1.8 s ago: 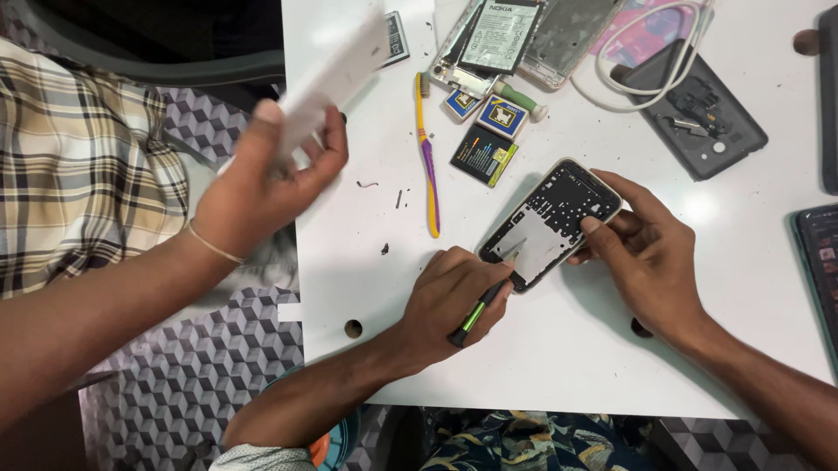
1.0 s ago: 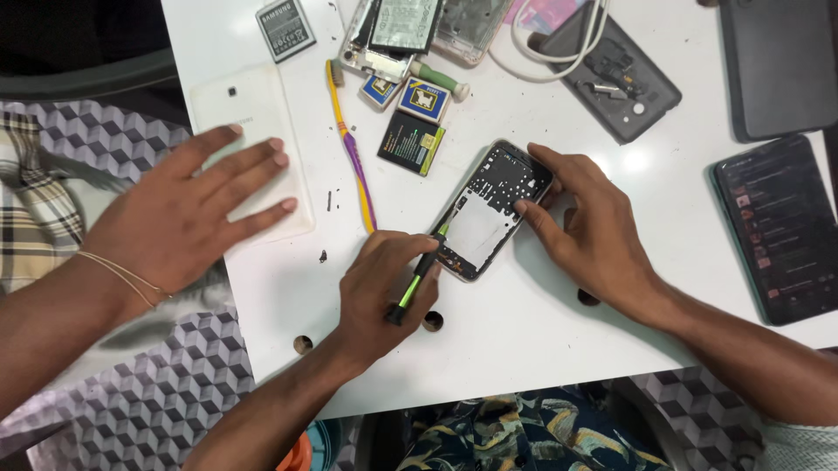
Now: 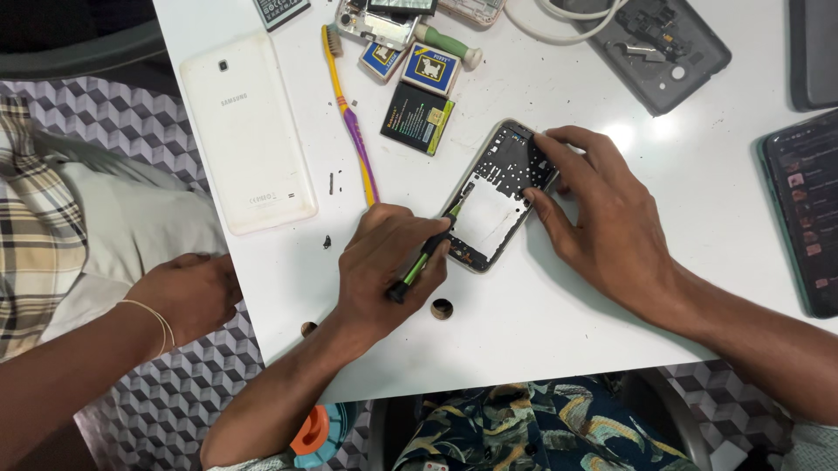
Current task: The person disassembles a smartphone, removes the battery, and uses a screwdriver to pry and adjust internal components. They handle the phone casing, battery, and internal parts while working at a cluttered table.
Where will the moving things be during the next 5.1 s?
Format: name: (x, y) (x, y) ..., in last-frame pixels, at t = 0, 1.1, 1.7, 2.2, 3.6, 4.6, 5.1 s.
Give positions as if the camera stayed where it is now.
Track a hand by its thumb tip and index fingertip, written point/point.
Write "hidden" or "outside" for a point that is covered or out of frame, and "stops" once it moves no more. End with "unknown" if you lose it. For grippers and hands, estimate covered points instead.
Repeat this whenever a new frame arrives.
opened black smartphone with silver shield: (501, 195) (499, 220) (525, 173) outside outside outside outside
black and green screwdriver: (423, 258) (428, 246) (391, 234) (384, 235) (344, 234) stops
Nokia battery on metal plate: (402, 4) (402, 4) (402, 4) (402, 4) (402, 4) outside outside
silver phone housing: (373, 20) (373, 20) (373, 20) (373, 20) (373, 20) (305, 21) (300, 16)
left hand: (442, 244)/(442, 217) (458, 262)/(454, 228) (430, 238)/(423, 209) (415, 237)/(414, 210) (374, 233)/(369, 212) (374, 230)/(368, 210) (368, 230)/(363, 210)
right hand: (530, 199)/(541, 140) (552, 192)/(541, 148) (530, 202)/(524, 197) (653, 44)/(648, 36) (507, 17)/outside outside outside

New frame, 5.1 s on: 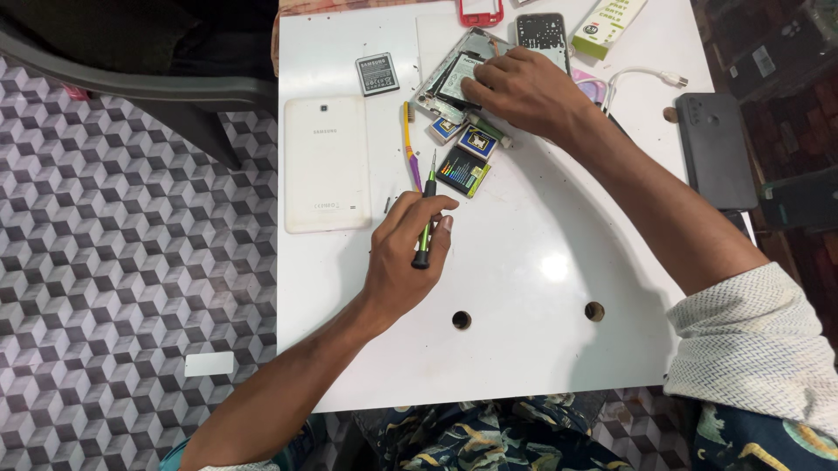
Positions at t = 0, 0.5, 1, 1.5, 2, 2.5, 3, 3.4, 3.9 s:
black and green screwdriver: (427, 217) (410, 207) (448, 222) (461, 220) (472, 220) (463, 220) (457, 224) stops
Nokia battery on metal plate: (461, 79) (489, 69) (499, 244) (499, 256) (500, 251) (513, 234) (514, 233) (502, 238) (500, 239)
silver phone housing: (453, 76) (479, 78) (499, 240) (496, 249) (498, 248) (504, 226) (501, 230) stops
left hand: (447, 220)/(451, 201) (428, 205)/(431, 188) (464, 244)/(467, 215) (465, 242)/(473, 221) (479, 261)/(485, 222) (466, 262)/(479, 223) (461, 269)/(472, 231) stops
right hand: (487, 95)/(470, 83) (512, 88)/(504, 70) (516, 265)/(507, 253) (520, 279)/(504, 266) (522, 277)/(513, 265) (533, 248)/(533, 239) (536, 246)/(539, 236) (524, 263)/(527, 251) (517, 269)/(518, 249)

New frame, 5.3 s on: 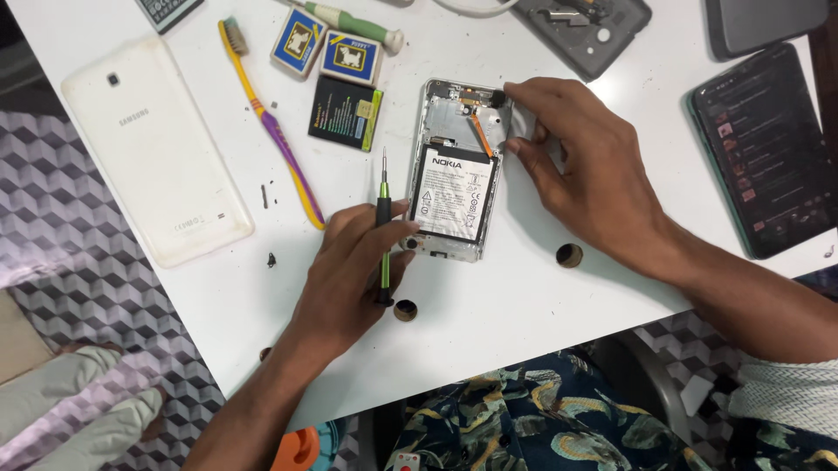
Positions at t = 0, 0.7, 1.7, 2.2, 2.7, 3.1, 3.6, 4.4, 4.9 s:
black and green screwdriver: (384, 233) (332, 196) (308, 151) stops
Nokia battery on metal plate: (453, 194) (464, 196) (463, 203) (452, 206) (455, 215) (453, 213) (401, 146) (354, 140) (374, 151)
silver phone housing: (457, 170) (468, 173) (469, 178) (460, 184) (458, 188) (458, 183) (445, 176) stops
left hand: (409, 258)/(411, 222) (321, 237)/(354, 176) (461, 275)/(441, 186) (466, 288)/(473, 191) (460, 276)/(458, 190) (468, 277)/(462, 198) (369, 213)/(356, 159) (326, 193)/(306, 155) (344, 197)/(327, 163)
right hand: (514, 151)/(506, 91) (518, 171)/(512, 103) (527, 166)/(523, 109) (526, 166)/(510, 105) (515, 171)/(504, 114) (514, 168)/(501, 116) (500, 180)/(505, 118) (510, 158)/(512, 116) (503, 153)/(509, 117)

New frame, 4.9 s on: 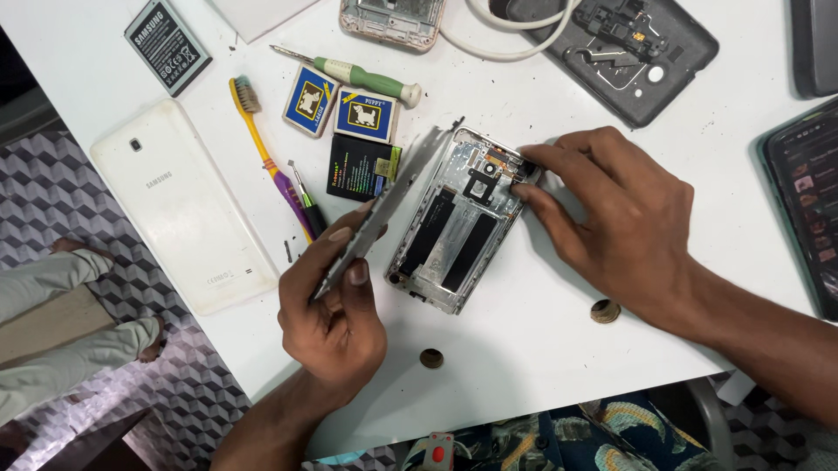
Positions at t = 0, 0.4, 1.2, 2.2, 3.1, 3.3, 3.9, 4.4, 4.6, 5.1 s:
Nokia battery on metal plate: (382, 212) (396, 230) (386, 175) (459, 224) (462, 219) (468, 216) (457, 212) (455, 214) (457, 208) (473, 217)
silver phone housing: (462, 220) (465, 227) (476, 212) (471, 186) (473, 187) (474, 183) (474, 185) (472, 186) (475, 182) (491, 192)
left hand: (354, 264)/(333, 233) (371, 277)/(357, 249) (362, 239)/(337, 199) (436, 254)/(461, 238) (449, 263)/(470, 235) (445, 264)/(474, 229) (416, 262)/(471, 215) (467, 273)/(454, 201) (462, 264)/(441, 192) (469, 270)/(445, 199)
right hand: (526, 194)/(531, 156) (527, 191)/(539, 151) (530, 219)/(528, 194) (547, 237)/(539, 182) (581, 249)/(554, 184) (582, 246)/(553, 183) (585, 244)/(553, 178) (587, 232)/(562, 177) (596, 199)/(582, 153) (582, 201)/(570, 127)

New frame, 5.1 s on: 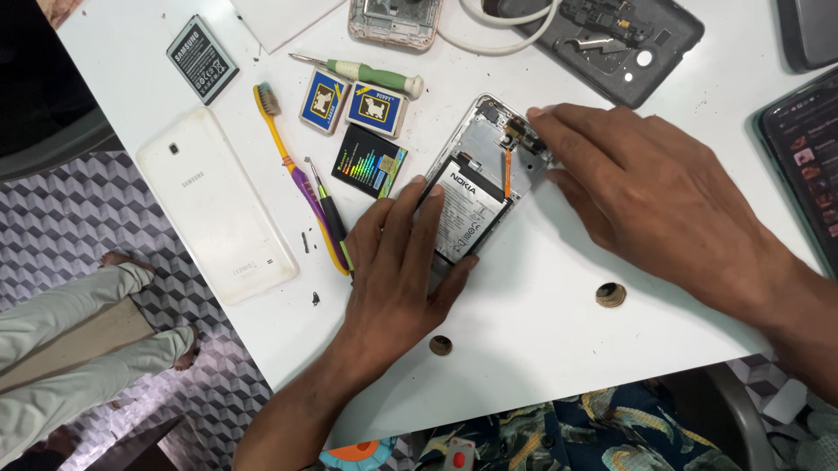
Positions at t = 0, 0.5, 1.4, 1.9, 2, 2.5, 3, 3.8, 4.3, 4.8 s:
left hand: (464, 262)/(435, 192) (468, 262)/(443, 196) (473, 263)/(448, 201) (473, 264)/(452, 198) (474, 261)/(451, 197) (481, 260)/(454, 199) (483, 269)/(445, 193) (474, 268)/(457, 206) (479, 273)/(472, 202) (482, 265)/(451, 203)
right hand: (562, 185)/(541, 117) (541, 190)/(530, 131) (554, 165)/(522, 119) (538, 173)/(525, 116) (536, 172)/(526, 114) (519, 174)/(521, 106) (534, 140)/(520, 103) (558, 128)/(519, 102) (551, 132)/(530, 123) (541, 144)/(529, 123)

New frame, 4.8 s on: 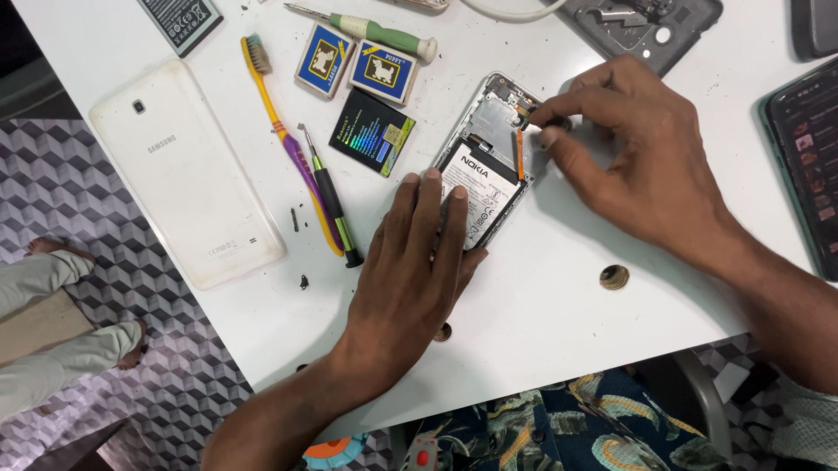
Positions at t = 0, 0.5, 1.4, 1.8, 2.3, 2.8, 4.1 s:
Nokia battery on metal plate: (475, 192) (474, 192) (476, 194) (472, 191) (466, 193) (463, 191) (457, 189)
silver phone housing: (488, 165) (487, 163) (485, 166) (482, 163) (480, 166) (478, 159) (471, 166)
left hand: (481, 260)/(456, 192) (483, 261)/(456, 190) (483, 261)/(457, 193) (480, 255)/(454, 192) (473, 256)/(449, 193) (475, 255)/(474, 193) (389, 243)/(391, 194)
right hand: (553, 138)/(543, 114) (539, 156)/(540, 115) (539, 154)/(537, 116) (526, 150)/(528, 111) (562, 111)/(550, 82) (534, 143)/(535, 88) (521, 146)/(525, 97)

